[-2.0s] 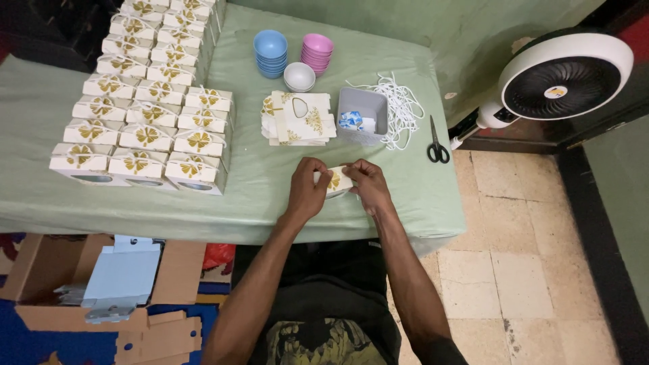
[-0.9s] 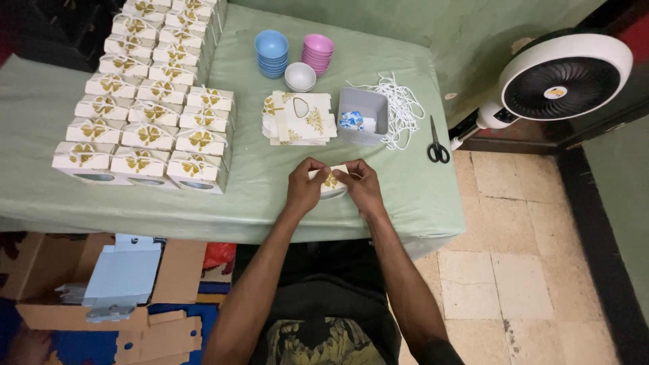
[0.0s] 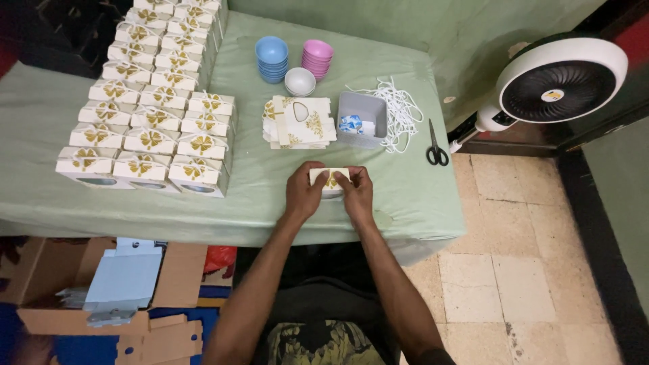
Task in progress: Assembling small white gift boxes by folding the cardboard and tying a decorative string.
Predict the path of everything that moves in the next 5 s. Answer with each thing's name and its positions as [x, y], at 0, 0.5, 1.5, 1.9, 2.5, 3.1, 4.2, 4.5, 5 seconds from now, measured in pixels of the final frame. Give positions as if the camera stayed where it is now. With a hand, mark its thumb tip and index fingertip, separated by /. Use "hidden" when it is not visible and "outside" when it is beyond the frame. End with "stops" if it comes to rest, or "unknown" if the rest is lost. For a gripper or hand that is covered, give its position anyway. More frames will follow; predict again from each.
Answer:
white string: hidden hidden [301, 190] [302, 189] [297, 175] [292, 176] [358, 178] [354, 173] [336, 165]
left hand: [325, 172]/[323, 166] [322, 173]/[324, 168] [302, 200]/[299, 180] [293, 198]/[292, 195] [282, 183]/[282, 181] [272, 174]/[270, 169] [309, 164]/[303, 158] [318, 167]/[317, 157] [331, 173]/[330, 166]
right hand: [336, 174]/[344, 171] [345, 174]/[341, 159] [351, 199]/[351, 181] [355, 194]/[358, 189] [367, 186]/[367, 186] [387, 177]/[388, 175] [366, 164]/[368, 159] [353, 166]/[356, 157] [339, 170]/[343, 163]

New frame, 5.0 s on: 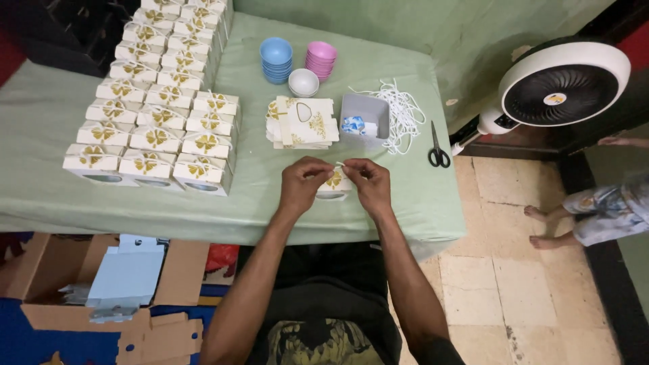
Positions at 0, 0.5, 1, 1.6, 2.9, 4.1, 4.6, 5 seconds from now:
left hand: [333, 172]/[332, 165] [337, 174]/[335, 162] [337, 174]/[335, 166] [336, 172]/[334, 165] [333, 169]/[331, 163] [326, 167]/[324, 154] [325, 167]/[323, 158] [316, 165]/[316, 158]

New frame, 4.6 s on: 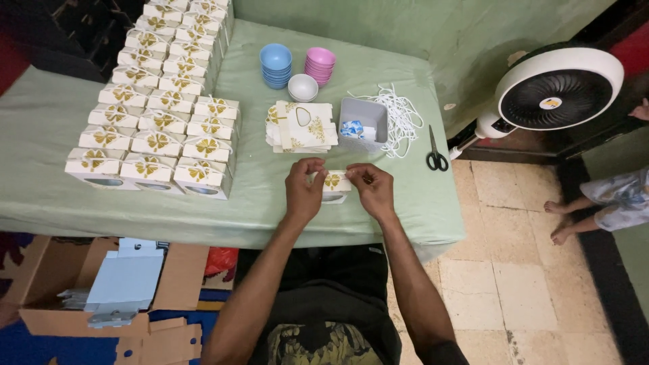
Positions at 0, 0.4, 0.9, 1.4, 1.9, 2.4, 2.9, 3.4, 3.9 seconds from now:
left hand: [324, 170]/[322, 161] [316, 168]/[315, 162] [314, 170]/[316, 166] [319, 170]/[320, 159] [326, 168]/[322, 154] [314, 167]/[306, 159] [325, 171]/[320, 171] [316, 169]/[316, 170] [331, 171]/[332, 173]
right hand: [349, 172]/[348, 173] [344, 172]/[344, 173] [349, 172]/[347, 174] [341, 172]/[342, 171] [335, 169]/[340, 163] [337, 171]/[339, 166] stops

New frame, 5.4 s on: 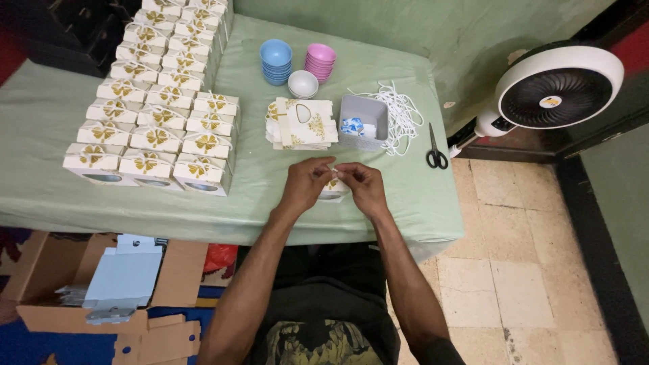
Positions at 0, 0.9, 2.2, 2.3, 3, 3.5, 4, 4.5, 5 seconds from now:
left hand: [333, 175]/[336, 161] [334, 176]/[335, 170] [332, 170]/[329, 170] [332, 171]/[330, 171] [333, 170]/[330, 169] [333, 171]/[332, 170] [329, 170]/[330, 170] stops

